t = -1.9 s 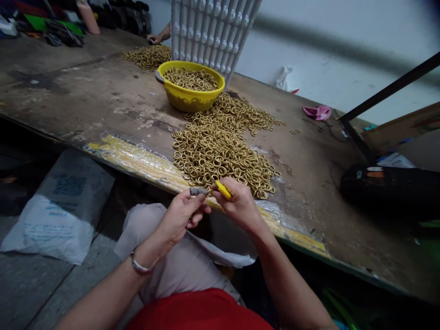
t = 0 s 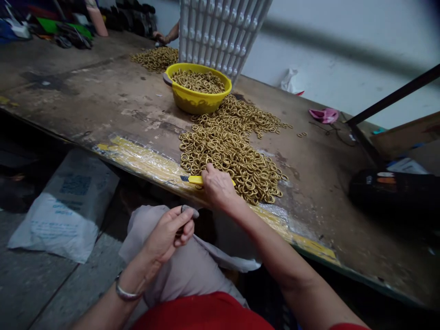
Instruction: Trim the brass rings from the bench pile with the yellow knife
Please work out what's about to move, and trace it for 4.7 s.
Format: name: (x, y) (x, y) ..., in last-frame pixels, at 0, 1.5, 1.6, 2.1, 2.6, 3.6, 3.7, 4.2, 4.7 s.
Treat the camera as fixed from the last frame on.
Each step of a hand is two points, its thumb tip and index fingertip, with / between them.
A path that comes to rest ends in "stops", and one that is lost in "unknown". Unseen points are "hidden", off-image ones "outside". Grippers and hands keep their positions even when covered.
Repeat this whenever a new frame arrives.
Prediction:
yellow utility knife: (196, 180) (226, 244) (223, 244) (218, 217) (193, 195) (215, 237) (214, 235) (197, 193) (214, 196)
handful of brass rings: (179, 232) hidden hidden (197, 285) (174, 243) (180, 244) (181, 244) (180, 247) hidden
brass ring: hidden (214, 233) (212, 232) (222, 276) (184, 225) hidden hidden hidden hidden
brass ring: hidden hidden hidden hidden hidden (202, 229) (203, 229) (201, 243) hidden
left hand: (195, 210)/(192, 219) (215, 245)/(210, 249) (214, 245)/(209, 249) (220, 283)/(207, 295) (184, 222)/(188, 226) (203, 238)/(197, 240) (205, 237)/(197, 241) (203, 247)/(196, 247) (186, 223)/(184, 224)
right hand: (206, 180)/(204, 180) (234, 247)/(223, 242) (232, 245)/(222, 241) (225, 220)/(220, 218) (205, 198)/(201, 197) (220, 241)/(218, 245) (220, 239)/(217, 240) (209, 199)/(205, 197) (196, 205)/(198, 209)

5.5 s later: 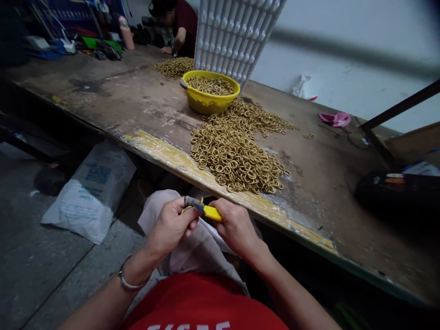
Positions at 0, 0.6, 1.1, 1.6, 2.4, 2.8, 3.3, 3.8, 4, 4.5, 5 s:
yellow utility knife: (212, 213) (246, 171) (236, 151) (228, 176) (242, 194) (233, 155) (218, 157) (243, 166) (237, 174) (217, 196) (197, 169)
handful of brass rings: hidden (200, 208) (197, 200) (196, 199) (190, 230) hidden hidden hidden hidden hidden hidden
brass ring: (201, 201) (214, 206) hidden hidden hidden hidden hidden hidden hidden hidden hidden
brass ring: hidden hidden hidden (208, 180) (212, 223) hidden hidden hidden hidden hidden hidden
brass ring: hidden hidden hidden hidden hidden hidden hidden (222, 170) (218, 176) (208, 182) (192, 192)
left hand: (201, 205)/(197, 214) (218, 207)/(212, 215) (211, 183)/(208, 193) (213, 182)/(212, 186) (212, 219)/(204, 228) (223, 213)/(223, 208) (222, 200)/(220, 206) (222, 168)/(222, 174) (222, 176)/(219, 182) (207, 189)/(205, 196) (194, 191)/(190, 198)
right hand: (216, 215)/(208, 212) (248, 177)/(242, 177) (232, 155)/(232, 159) (212, 176)/(212, 189) (248, 202)/(240, 200) (235, 159)/(234, 162) (226, 160)/(225, 162) (226, 167)/(225, 175) (222, 176)/(221, 185) (224, 197)/(217, 197) (206, 170)/(204, 170)

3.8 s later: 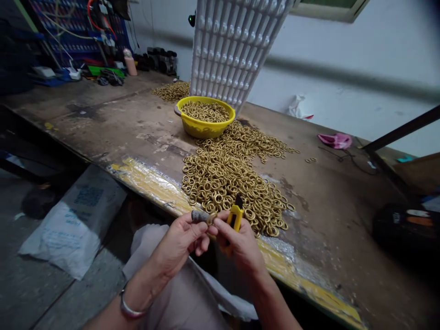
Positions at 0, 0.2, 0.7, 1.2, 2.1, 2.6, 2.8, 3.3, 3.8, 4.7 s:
yellow utility knife: (236, 215) (229, 227) (206, 248) (186, 205) (196, 218) (196, 237) (202, 256) (189, 257) (180, 204) (188, 243)
brass ring: (212, 219) (206, 230) (193, 238) (173, 251) hidden hidden hidden hidden hidden hidden
brass ring: hidden hidden hidden hidden (178, 233) (175, 258) (175, 257) (166, 253) (162, 254) hidden
left hand: (210, 222)/(211, 224) (208, 234)/(207, 236) (191, 249)/(187, 260) (174, 253)/(170, 258) (176, 238)/(178, 228) (177, 265)/(177, 265) (173, 268)/(171, 269) (168, 271)/(169, 275) (161, 246)/(161, 253) (172, 272)/(174, 273)
right hand: (215, 218)/(215, 223) (210, 230)/(210, 240) (215, 250)/(207, 248) (196, 208)/(195, 207) (177, 233)/(181, 222) (176, 246)/(181, 254) (187, 259)/(184, 258) (198, 256)/(194, 254) (189, 207)/(187, 205) (170, 262)/(179, 269)

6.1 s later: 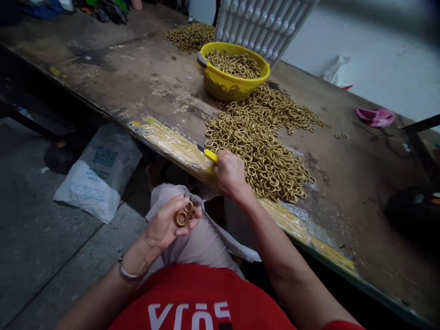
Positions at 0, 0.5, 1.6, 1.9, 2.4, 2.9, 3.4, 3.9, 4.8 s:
yellow utility knife: (210, 155) (227, 194) (210, 164) (214, 163) (229, 200) (214, 201) (206, 151) (220, 181) (212, 213)
handful of brass rings: (183, 216) (185, 228) (176, 217) (174, 215) (186, 238) (183, 232) (181, 226) (177, 220) (180, 217)
brass ring: hidden (201, 201) (191, 206) hidden hidden hidden hidden hidden hidden
brass ring: hidden hidden hidden hidden (202, 207) (206, 219) (196, 210) hidden hidden
brass ring: hidden hidden hidden hidden hidden hidden hidden (196, 189) (201, 205)
left hand: (194, 199)/(194, 207) (203, 209)/(205, 209) (191, 207)/(189, 217) (184, 195)/(186, 202) (204, 216)/(207, 217) (212, 234)/(203, 243) (195, 209)/(192, 214) (192, 199)/(196, 196) (202, 214)/(199, 217)
right hand: (218, 162)/(215, 164) (206, 199)/(203, 204) (220, 170)/(220, 167) (213, 171)/(213, 175) (209, 205)/(207, 211) (226, 206)/(221, 205) (217, 156)/(214, 157) (201, 189)/(202, 193) (217, 214)/(212, 213)

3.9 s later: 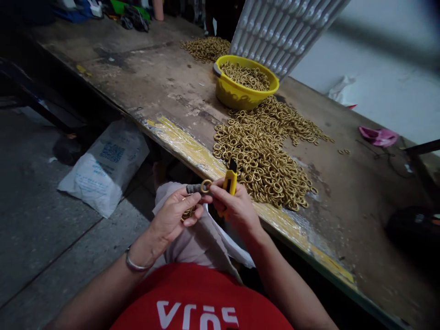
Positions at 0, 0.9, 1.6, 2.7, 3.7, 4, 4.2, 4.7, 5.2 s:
yellow utility knife: (230, 181) (218, 212) (223, 175) (220, 213) (212, 148) (217, 147) (229, 172) (232, 207) (227, 210)
handful of brass rings: (187, 214) (191, 210) (184, 213) (189, 211) (186, 204) (185, 202) (186, 204) (195, 233) hidden
brass ring: (206, 186) (210, 201) (198, 192) hidden hidden hidden hidden hidden hidden
brass ring: hidden hidden hidden (211, 201) (204, 195) hidden hidden hidden hidden
brass ring: hidden hidden hidden hidden hidden hidden (206, 182) (212, 206) (222, 218)
left hand: (203, 195)/(206, 193) (211, 210)/(207, 213) (201, 195)/(195, 199) (211, 209)/(205, 215) (207, 197)/(204, 199) (195, 184)/(192, 194) (200, 185)/(197, 192) (216, 216)/(210, 218) (227, 236)/(218, 244)
right hand: (212, 186)/(211, 191) (223, 213)/(218, 212) (235, 179)/(232, 180) (227, 216)/(221, 217) (221, 150)/(219, 151) (219, 152)/(218, 156) (214, 178)/(212, 185) (224, 211)/(217, 211) (240, 213)/(233, 210)

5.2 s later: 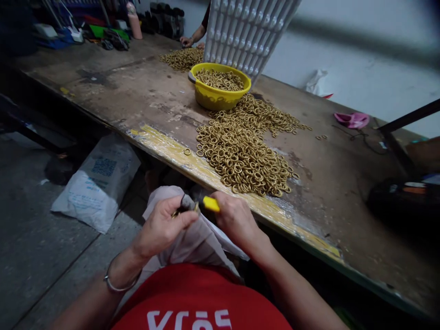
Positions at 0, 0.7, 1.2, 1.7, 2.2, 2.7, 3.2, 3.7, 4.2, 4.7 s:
yellow utility knife: (210, 204) (187, 157) (178, 150) (243, 206) (256, 276) (268, 278) (237, 269) (251, 219) (233, 201) (252, 210)
brass ring: (187, 152) (187, 152) (200, 172) (224, 207) (227, 266) (238, 280) (232, 271) (234, 246) hidden hidden
left hand: (201, 222)/(194, 230) (222, 219)/(225, 221) (223, 222)/(222, 216) (208, 218)/(211, 214) (222, 267)/(219, 268) (238, 294)/(236, 293) (232, 282)/(228, 289) (237, 251)/(229, 258) (220, 200)/(220, 205) (232, 213)/(230, 216)
right hand: (222, 204)/(216, 203) (195, 163)/(192, 160) (188, 152)/(187, 152) (230, 205)/(232, 208) (239, 277)/(237, 269) (248, 284)/(238, 276) (233, 271)/(233, 266) (254, 220)/(247, 217) (242, 205)/(233, 202) (235, 209)/(231, 213)

